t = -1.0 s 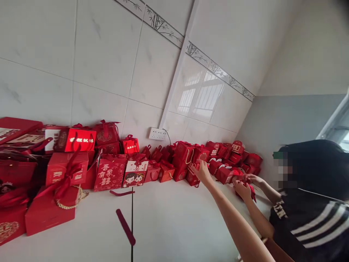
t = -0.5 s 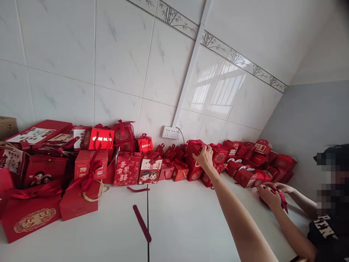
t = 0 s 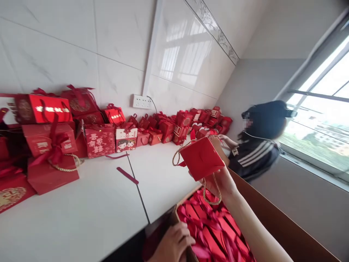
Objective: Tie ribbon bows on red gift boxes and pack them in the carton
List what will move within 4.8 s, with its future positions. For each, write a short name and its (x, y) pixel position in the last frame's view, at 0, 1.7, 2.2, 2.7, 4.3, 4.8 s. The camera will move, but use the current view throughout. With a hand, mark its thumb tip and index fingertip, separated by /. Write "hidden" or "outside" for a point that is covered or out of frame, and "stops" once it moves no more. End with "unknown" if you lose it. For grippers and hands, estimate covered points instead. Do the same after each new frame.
red gift box with red cord handle: (184, 119) (182, 119) (181, 119) (213, 172) hidden hidden
right hand: (212, 158)/(203, 160) (182, 121)/(190, 116) (181, 120)/(187, 115) (222, 173)/(208, 174) (216, 160)/(218, 163) (178, 130)/(187, 124)

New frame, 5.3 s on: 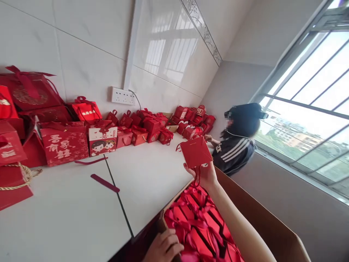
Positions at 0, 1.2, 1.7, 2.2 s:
small red gift box with bow: (152, 129) (152, 129) (152, 124) (171, 156)
right hand: (206, 153)/(191, 155) (212, 199)/(214, 201) (149, 128)/(159, 120) (181, 152)/(166, 156)

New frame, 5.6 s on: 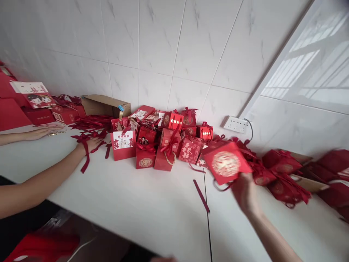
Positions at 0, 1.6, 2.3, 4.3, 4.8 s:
red gift box with round gold emblem: (226, 163) (173, 237) (175, 245) hidden hidden
left hand: (127, 181)/(131, 172) outside/(157, 233) (172, 225)/(159, 231) outside outside
right hand: (242, 169)/(234, 158) (181, 225)/(187, 215) (192, 245)/outside unknown

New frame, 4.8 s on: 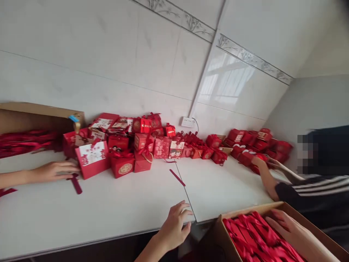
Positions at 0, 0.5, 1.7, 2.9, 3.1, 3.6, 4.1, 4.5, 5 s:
red gift box with gold characters: (143, 143) (141, 142) (150, 204) (149, 204) (150, 204) (152, 204) stops
left hand: (187, 225)/(194, 216) (147, 213)/(152, 210) (137, 200)/(136, 198) (150, 197)/(148, 200) (152, 197)/(148, 199) (152, 197)/(148, 200) (153, 199)/(149, 200) (145, 195)/(142, 198) (145, 196)/(140, 200)

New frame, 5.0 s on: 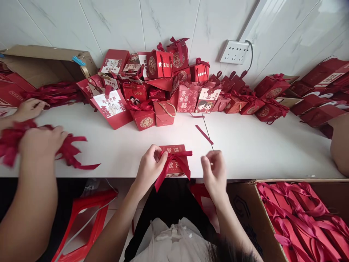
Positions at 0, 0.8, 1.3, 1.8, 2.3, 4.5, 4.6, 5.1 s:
red gift box with gold characters: (174, 162) (171, 164) (186, 167) (186, 167) (184, 159) (185, 164) (185, 165) (186, 162)
red satin ribbon: (173, 157) (171, 159) (185, 152) (185, 157) (184, 153) (185, 163) stops
left hand: (166, 153)/(161, 156) (141, 156)/(133, 166) (148, 95)/(158, 108) (145, 106)/(150, 127) (182, 150)/(182, 151) (184, 156)/(185, 157) stops
right hand: (197, 157)/(201, 163) (209, 154)/(216, 165) (220, 94)/(204, 112) (240, 115)/(229, 144) (186, 149)/(184, 151) unknown

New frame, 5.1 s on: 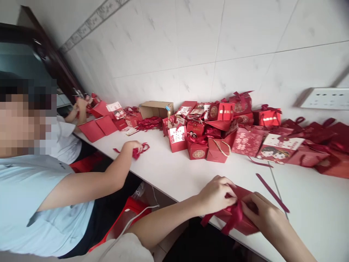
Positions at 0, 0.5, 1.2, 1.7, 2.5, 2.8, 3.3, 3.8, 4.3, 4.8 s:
red gift box with gold characters: (239, 211) (236, 204) (234, 203) (234, 204) (237, 205) (236, 205) (237, 205) (238, 209) stops
red satin ribbon: (236, 212) (240, 204) (237, 200) (235, 200) (238, 202) (236, 201) (252, 200) (268, 207) (278, 211) (282, 205)
left hand: (235, 199)/(237, 204) (237, 196)/(239, 197) (232, 194)/(235, 198) (231, 194)/(232, 196) (237, 193)/(236, 195) (231, 188)/(233, 190) (230, 184)/(231, 187) (231, 172)/(237, 180) (232, 165)/(229, 156) (266, 159)/(261, 164)
right hand: (239, 201)/(244, 208) (244, 200)/(242, 204) (242, 200)/(245, 205) (243, 200)/(246, 204) (246, 202)/(247, 206) (246, 201)/(247, 205) (270, 210)/(268, 208) outside/(331, 207) (307, 181)/(298, 176) (295, 172)/(288, 172)

